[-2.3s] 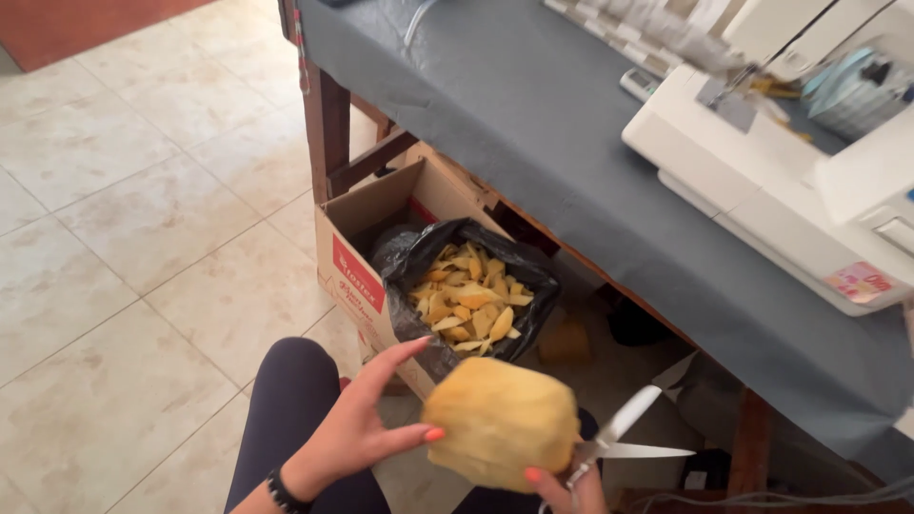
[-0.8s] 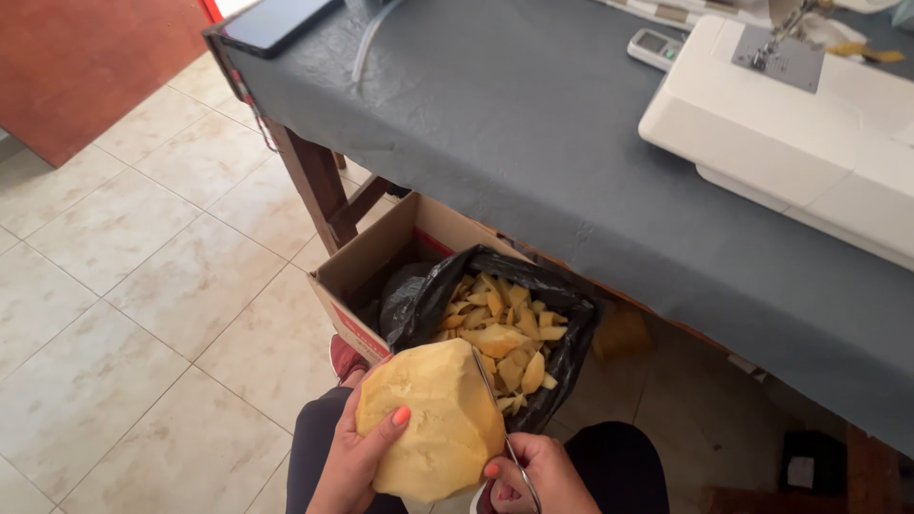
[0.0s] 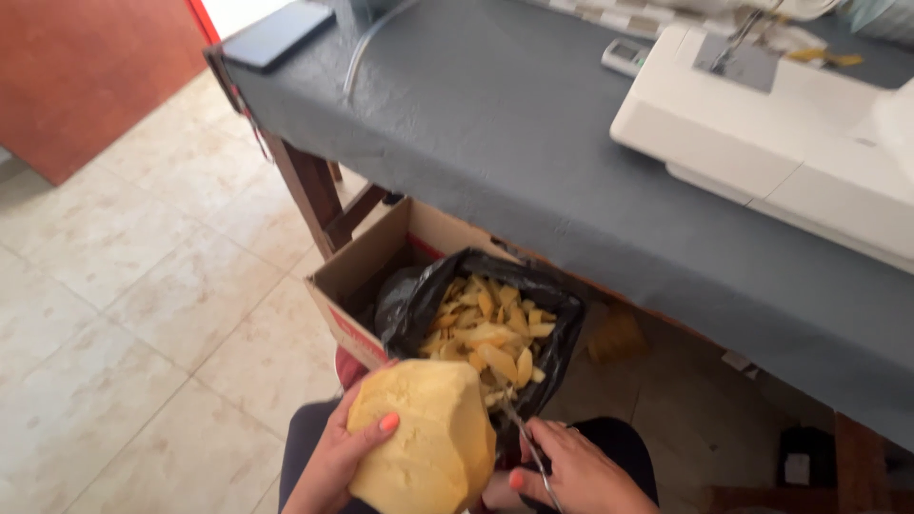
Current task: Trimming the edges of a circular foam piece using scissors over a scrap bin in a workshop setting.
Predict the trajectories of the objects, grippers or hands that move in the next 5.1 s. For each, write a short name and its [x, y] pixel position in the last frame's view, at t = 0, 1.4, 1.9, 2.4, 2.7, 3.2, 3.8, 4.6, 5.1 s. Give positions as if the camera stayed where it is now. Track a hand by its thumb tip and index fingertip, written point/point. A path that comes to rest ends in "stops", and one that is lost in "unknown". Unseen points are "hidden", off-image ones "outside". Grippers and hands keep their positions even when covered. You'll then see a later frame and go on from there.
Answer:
round yellow foam piece: [423, 435] [436, 433] [429, 433] [434, 450] [436, 437] [426, 433] [438, 433] [453, 441] [454, 433]
metal scissors: [526, 435] [519, 412] [527, 405] [522, 414] [514, 408] [530, 401] [513, 417] [518, 425] [533, 416]
left hand: [395, 419]/[396, 371] [426, 414]/[418, 367] [417, 402]/[420, 371] [425, 430]/[430, 377] [426, 418]/[428, 370] [408, 425]/[415, 368] [420, 431]/[423, 370] [439, 449]/[445, 387] [447, 420]/[453, 374]
right hand: [501, 469]/[530, 466] [500, 458]/[548, 432] [517, 446]/[547, 452] [514, 477]/[552, 437] [507, 456]/[555, 435] [523, 445]/[552, 436] [503, 461]/[542, 453] [513, 489]/[541, 433] [522, 458]/[559, 453]

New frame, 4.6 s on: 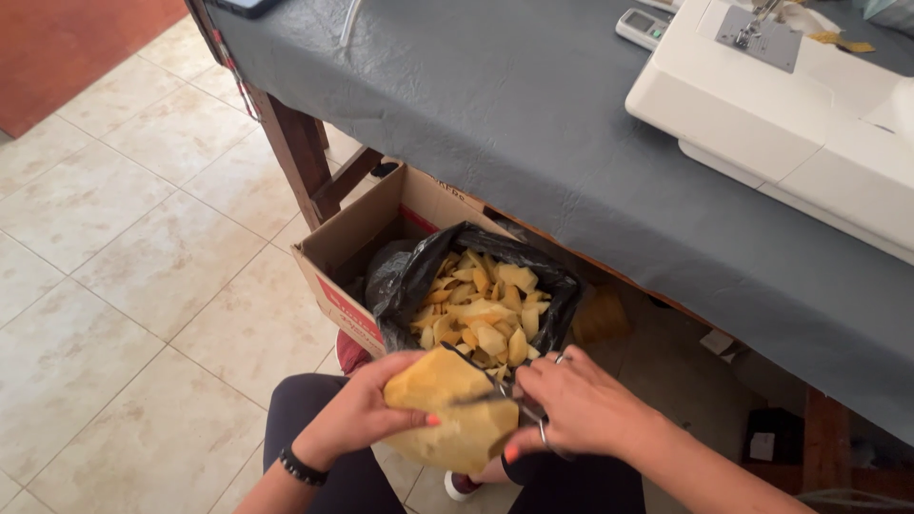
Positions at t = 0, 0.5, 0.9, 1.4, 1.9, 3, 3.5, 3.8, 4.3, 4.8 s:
round yellow foam piece: [447, 408] [449, 400] [442, 410] [412, 403] [399, 411] [377, 399] [543, 414] [606, 419] [579, 415] [575, 413]
metal scissors: [511, 394] [526, 385] [523, 391] [511, 377] [500, 386] [539, 392] [622, 441] [664, 466] [643, 448] [640, 439]
left hand: [434, 416]/[440, 355] [443, 387]/[448, 342] [436, 388]/[443, 353] [409, 379]/[430, 346] [406, 389]/[422, 335] [379, 396]/[391, 329] [526, 362]/[534, 344] [521, 362]/[507, 348] [485, 313]/[509, 262] [482, 322]/[500, 289]
right hand: [505, 456]/[533, 402] [514, 426]/[551, 422] [514, 433]/[546, 431] [503, 413]/[542, 419] [500, 429]/[528, 445] [529, 438]/[513, 418] unknown

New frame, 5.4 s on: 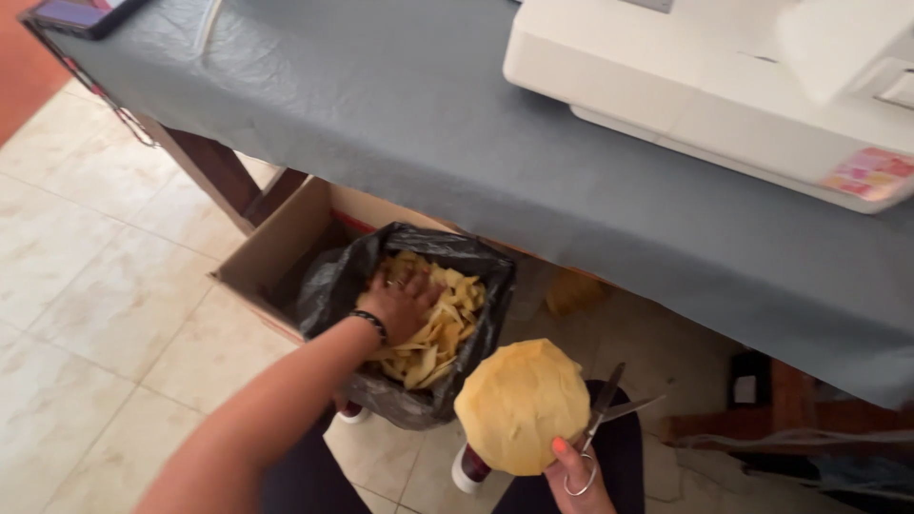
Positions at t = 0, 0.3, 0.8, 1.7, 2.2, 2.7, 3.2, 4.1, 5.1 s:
round yellow foam piece: [523, 407] [508, 412] [414, 403] [333, 445] [335, 447] [353, 452] [362, 446] stops
metal scissors: [596, 418] [588, 422] [504, 401] [471, 382] [482, 359] [476, 369] [486, 365] [469, 374] [470, 366]
pile of yellow foam scraps: [426, 317] [413, 303] stops
left hand: [429, 318]/[442, 283] [433, 312]/[444, 276] [399, 465]/[359, 382] [307, 456]/[306, 375] [310, 452]/[313, 372] [331, 456]/[339, 374] [340, 450]/[335, 372] [336, 429]/[357, 363] [357, 417]/[375, 391]
right hand: [554, 439]/[553, 389] [546, 449]/[533, 391] [469, 440]/[452, 390] [465, 417]/[494, 406] [481, 401]/[508, 392] [474, 423]/[506, 389] [493, 408]/[511, 405] [473, 415]/[506, 407] [474, 406]/[507, 402]

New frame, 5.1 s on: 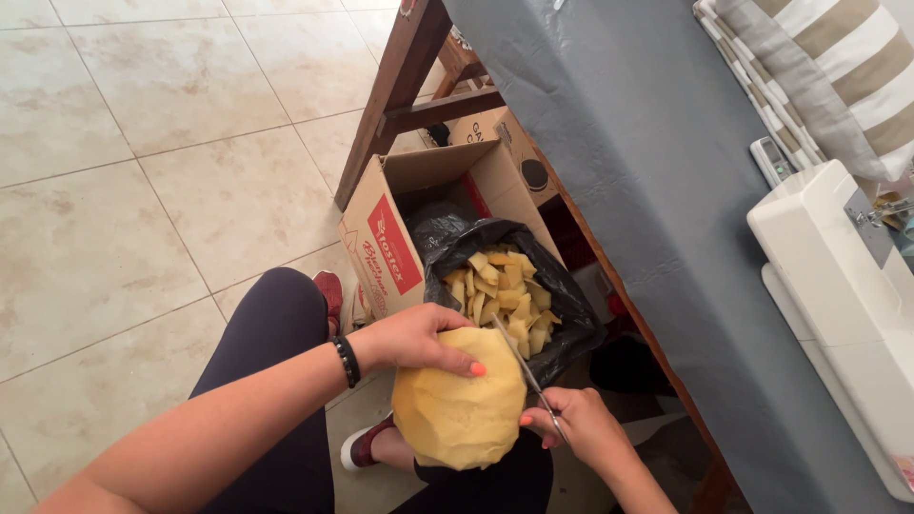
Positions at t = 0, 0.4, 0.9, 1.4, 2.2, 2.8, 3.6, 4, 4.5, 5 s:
round yellow foam piece: [458, 397] [446, 414] [458, 382] [433, 373] [437, 367] [445, 369] [440, 366] [432, 361] [453, 376] [448, 377]
metal scissors: [534, 385] [563, 395] [556, 393] [500, 398] [513, 393] [509, 395] [506, 397] [522, 393] stops
left hand: [481, 371]/[481, 356] [456, 415]/[483, 355] [433, 415]/[431, 326] [414, 377]/[417, 321] [427, 383]/[414, 318] [439, 373]/[426, 320] [422, 367]/[431, 316] [414, 364]/[421, 311] [437, 380]/[448, 323] [441, 375]/[441, 325]
right hand: [517, 418]/[549, 435] [533, 433]/[523, 394] [505, 425]/[506, 408] [470, 437]/[483, 403] [480, 429]/[509, 429] [483, 414]/[502, 441] [478, 421]/[491, 440] [501, 422]/[507, 427] [492, 420]/[508, 432] [489, 431]/[522, 421]

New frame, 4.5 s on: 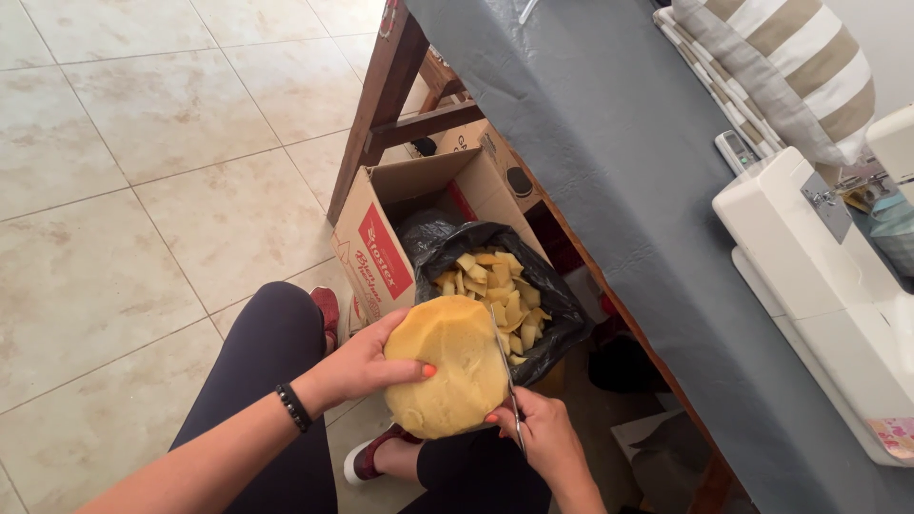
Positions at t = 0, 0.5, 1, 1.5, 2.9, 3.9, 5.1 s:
round yellow foam piece: [446, 366] [441, 367] [443, 362] [434, 364] [449, 372] [444, 379] [443, 384]
left hand: [430, 368]/[439, 317] [433, 364]/[433, 319] [432, 358]/[433, 317] [415, 365]/[426, 319] [439, 370]/[442, 330] [439, 370]/[443, 321] [449, 358]/[463, 330]
right hand: [487, 411]/[504, 422] [486, 422]/[517, 411] [485, 407]/[506, 423] [485, 430]/[513, 421] [489, 414]/[511, 436] [494, 421]/[518, 442] [491, 423]/[520, 441]

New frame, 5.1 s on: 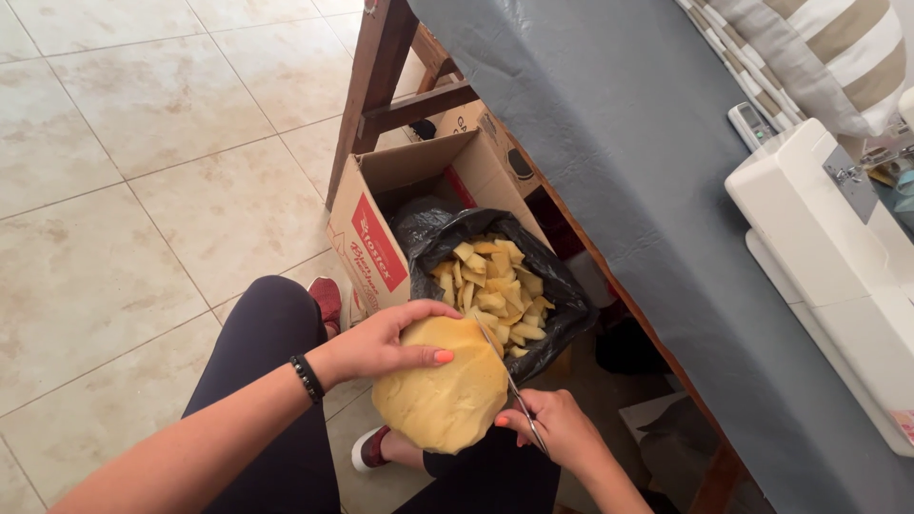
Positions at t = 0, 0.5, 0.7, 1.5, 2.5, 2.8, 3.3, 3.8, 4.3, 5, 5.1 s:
round yellow foam piece: [441, 383] [425, 379] [438, 382] [414, 368] [455, 410] [425, 393] [429, 352] [429, 331] [437, 342] [438, 334] [446, 349]
metal scissors: [514, 388] [535, 385] [525, 385] [536, 371] [532, 453] [518, 412] [488, 393] [503, 385] [482, 387] [489, 383] [488, 382]
left hand: [446, 356]/[461, 325] [445, 367]/[458, 306] [460, 380]/[483, 272] [428, 357]/[442, 270] [409, 436]/[423, 384] [395, 415]/[401, 352] [404, 372]/[405, 321] [404, 349]/[403, 298] [414, 361]/[414, 311] [414, 363]/[401, 306] [426, 374]/[415, 311]
right hand: [493, 417]/[524, 435] [517, 423]/[551, 422] [509, 431]/[547, 413] [527, 402]/[539, 424] [474, 476]/[470, 434] [480, 445]/[489, 421] [454, 415]/[483, 430] [479, 407]/[481, 416] [454, 410]/[459, 430] [450, 422]/[489, 425] [448, 416]/[492, 421]

